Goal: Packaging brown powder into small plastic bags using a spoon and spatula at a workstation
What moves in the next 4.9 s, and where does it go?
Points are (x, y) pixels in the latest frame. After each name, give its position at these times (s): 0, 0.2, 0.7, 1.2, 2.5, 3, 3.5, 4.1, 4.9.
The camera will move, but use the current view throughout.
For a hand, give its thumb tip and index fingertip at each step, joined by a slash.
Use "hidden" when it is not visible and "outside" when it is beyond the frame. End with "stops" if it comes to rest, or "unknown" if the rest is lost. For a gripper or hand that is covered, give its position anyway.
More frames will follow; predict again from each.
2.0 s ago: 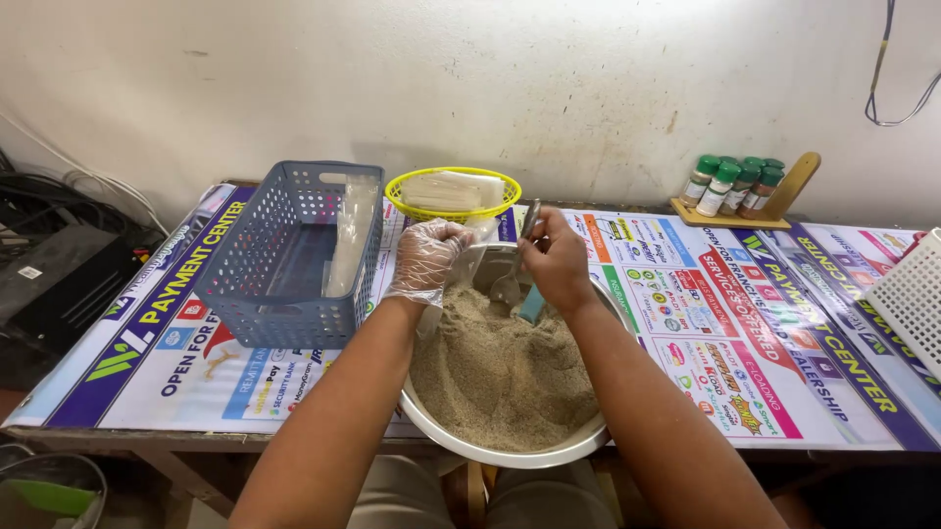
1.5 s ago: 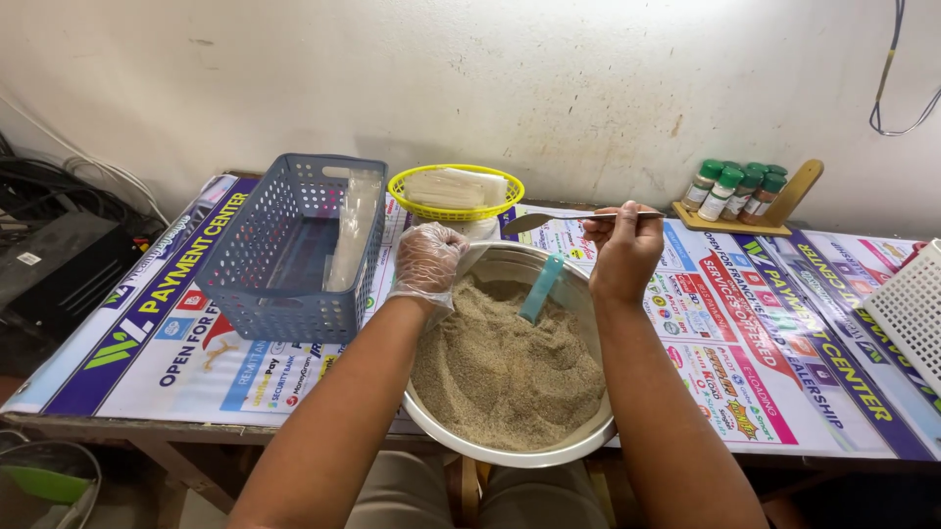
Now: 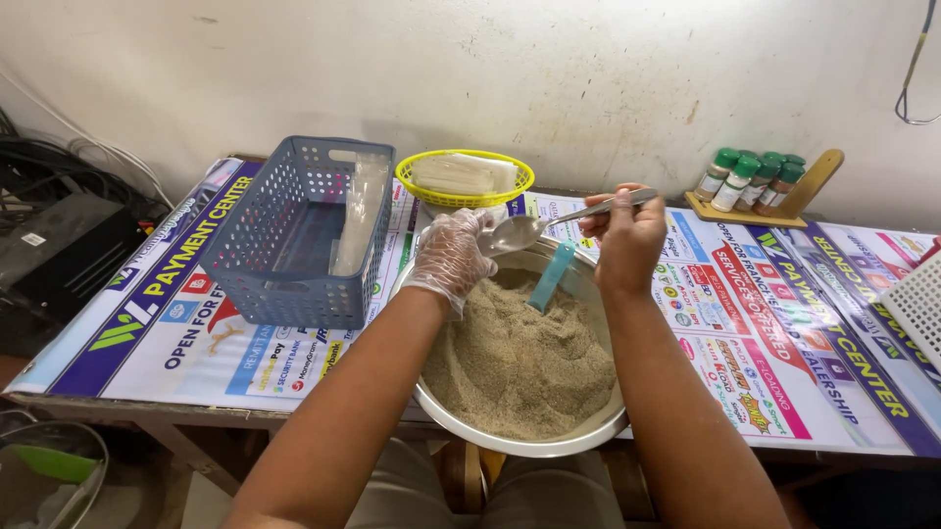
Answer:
metal spoon: (566, 217) (587, 208) (531, 249) (516, 251) stops
teal plastic measuring scoop: (551, 278) (551, 278) (551, 278) (549, 279) (525, 265) (534, 251) (563, 216) (539, 213) (549, 275)
left hand: (497, 266)/(494, 226) (487, 256)/(477, 222) (491, 259)/(481, 231) (491, 261)/(480, 232) (489, 251)/(477, 228) (479, 246)/(469, 217) (473, 249)/(472, 220) (495, 264)/(487, 226) (494, 254)/(482, 218)
right hand: (628, 192)/(626, 187) (657, 189)/(648, 189) (552, 213)/(547, 213) (563, 249)/(573, 241) (546, 242)/(543, 249) (564, 232)/(562, 233) (601, 210)/(603, 209) (574, 201)/(571, 200) (556, 247)/(562, 241)

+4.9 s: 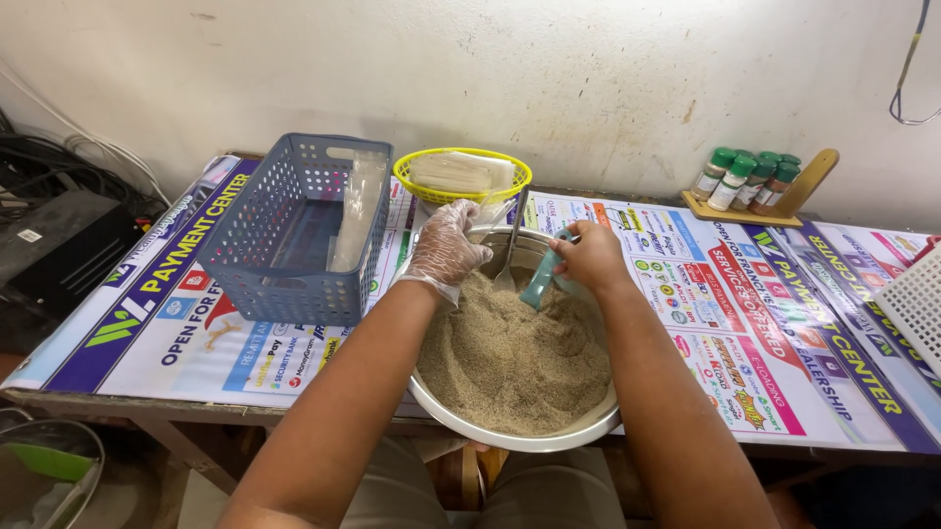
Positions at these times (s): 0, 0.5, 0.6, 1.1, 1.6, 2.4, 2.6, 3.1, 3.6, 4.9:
small clear plastic bag: (487, 222) (512, 230) (514, 233) (510, 244) (511, 239) (475, 201) (376, 168) (323, 256) (328, 256) (337, 258)
left hand: (491, 251)/(479, 215) (502, 257)/(517, 238) (510, 261)/(528, 242) (506, 265)/(506, 252) (503, 251)/(501, 238) (471, 183)/(471, 173) (366, 169)/(370, 160) (291, 276)/(306, 288) (308, 269)/(310, 273) (493, 174)/(493, 177)
right hand: (552, 244)/(559, 239) (527, 241)/(524, 215) (523, 241)/(521, 227) (516, 235)/(520, 229) (516, 250)/(520, 243) (534, 223)/(530, 223) (538, 226)/(530, 226) (535, 233)/(529, 234) (539, 226)/(533, 229) (536, 224)/(527, 231)

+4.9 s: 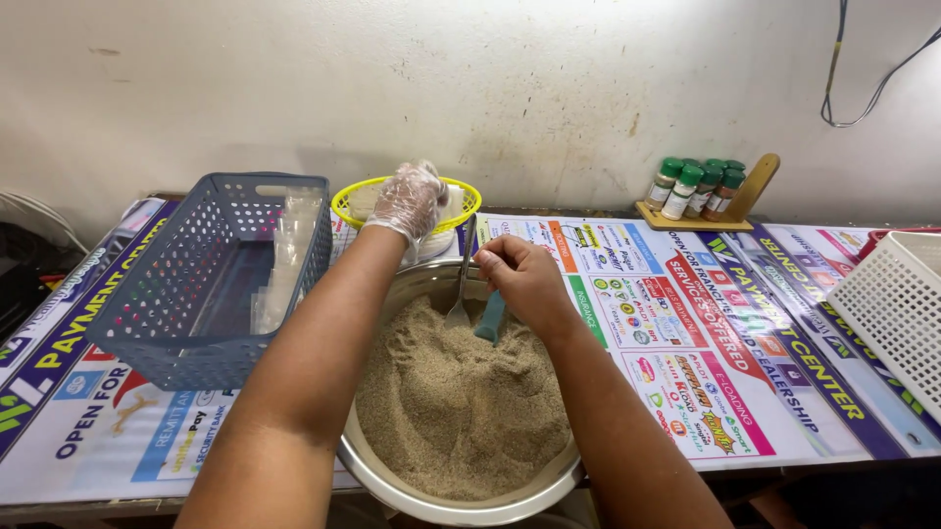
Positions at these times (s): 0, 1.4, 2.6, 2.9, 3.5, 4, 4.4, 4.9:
metal spoon: (465, 272) (514, 253) (485, 268) (462, 277) (495, 253) (509, 252) (503, 255) (528, 238)
small clear plastic bag: (441, 195) (430, 299) (427, 305) (420, 307) (450, 279) (449, 276) (454, 279) (443, 275)
left hand: (441, 199)/(442, 202) (433, 287)/(435, 288) (428, 279)/(433, 287) (430, 273)/(437, 273) (441, 306)/(434, 263) stops
right hand: (483, 254)/(475, 261) (559, 214)/(555, 214) (521, 230)/(533, 213) (485, 249)/(496, 231) (542, 222)/(546, 212) (574, 215)/(573, 209) (561, 217)/(557, 211) (596, 212)/(590, 207)

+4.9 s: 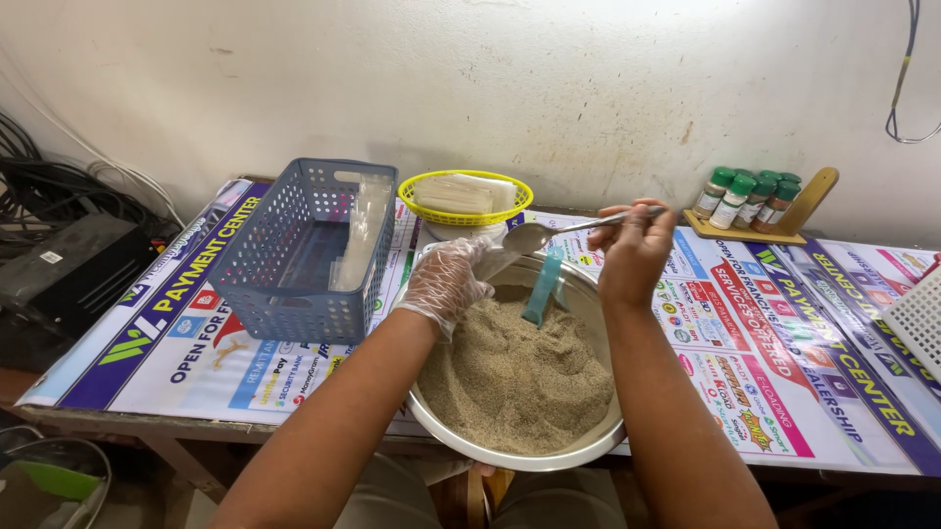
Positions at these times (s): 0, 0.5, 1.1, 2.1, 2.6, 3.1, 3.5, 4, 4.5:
metal spoon: (579, 226) (530, 269) (504, 255) stops
teal plastic measuring scoop: (544, 287) (544, 287) (544, 287) (501, 310) (527, 277) (542, 263) (557, 237) (533, 232) (564, 233)
small clear plastic bag: (494, 260) (487, 245) (488, 245) (485, 247) (484, 240) (482, 244) (491, 251) stops
left hand: (495, 286)/(488, 254) (489, 272)/(477, 234) (491, 277)/(482, 238) (493, 276)/(480, 237) (492, 271)/(477, 234) (475, 271)/(465, 234) (479, 282)/(472, 245) stops
right hand: (645, 207)/(639, 203) (559, 224)/(552, 230) (555, 236)/(551, 215) (510, 282)/(507, 291) (551, 249)/(548, 255) (571, 243)/(564, 254) (591, 223)/(590, 227) (566, 223)/(559, 221) (601, 214)/(600, 221)

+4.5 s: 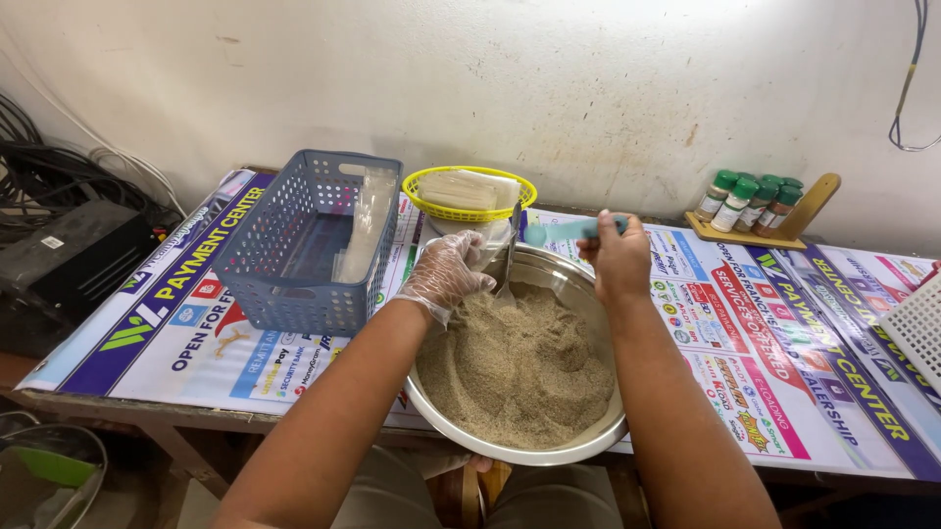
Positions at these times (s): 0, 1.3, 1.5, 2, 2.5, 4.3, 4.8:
teal plastic measuring scoop: (569, 231) (538, 300) stops
small clear plastic bag: (494, 244) (511, 263) (509, 263) (513, 258) (507, 268) (344, 266) (344, 266)
left hand: (489, 281)/(483, 245) (499, 285)/(508, 276) (500, 280)/(506, 275) (501, 280)/(499, 277) (505, 276)/(505, 263) (575, 388)/(628, 284) (456, 274)/(484, 222)
right hand: (606, 213)/(605, 219) (522, 261)/(522, 258) (517, 267)/(518, 262) (524, 257)/(524, 261) (518, 267)/(518, 269) (525, 261)/(526, 261) (523, 260)/(524, 261)

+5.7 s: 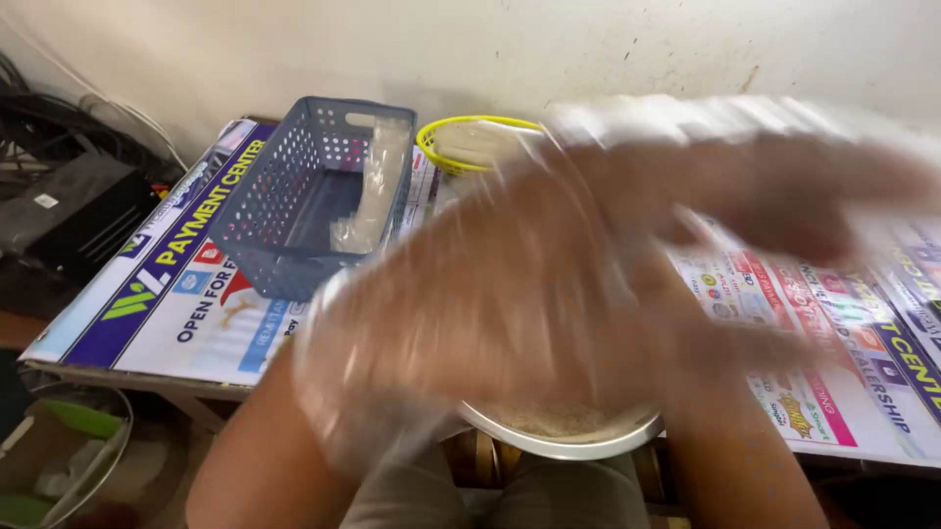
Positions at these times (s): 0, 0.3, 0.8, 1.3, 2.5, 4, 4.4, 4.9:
metal spoon: (545, 202) (545, 202) (545, 202) (545, 202) (545, 202) (634, 177) stops
small clear plastic bag: hidden hidden hidden hidden (504, 130) (508, 236) (520, 232) (521, 239)
left hand: (615, 135)/(644, 85) (515, 90)/(514, 112) (475, 109)/(468, 115) (483, 122)/(476, 122) (496, 127)/(496, 135) (521, 215)/(523, 220) (526, 232)/(521, 232) (526, 234)/(521, 234)
right hand: (578, 192)/(578, 193) (577, 203)/(579, 209) (563, 210)/(565, 210) (561, 212)/(563, 213) (557, 216)/(558, 208) (729, 159)/(706, 169) (720, 152)/(697, 162) (716, 148)/(696, 163)

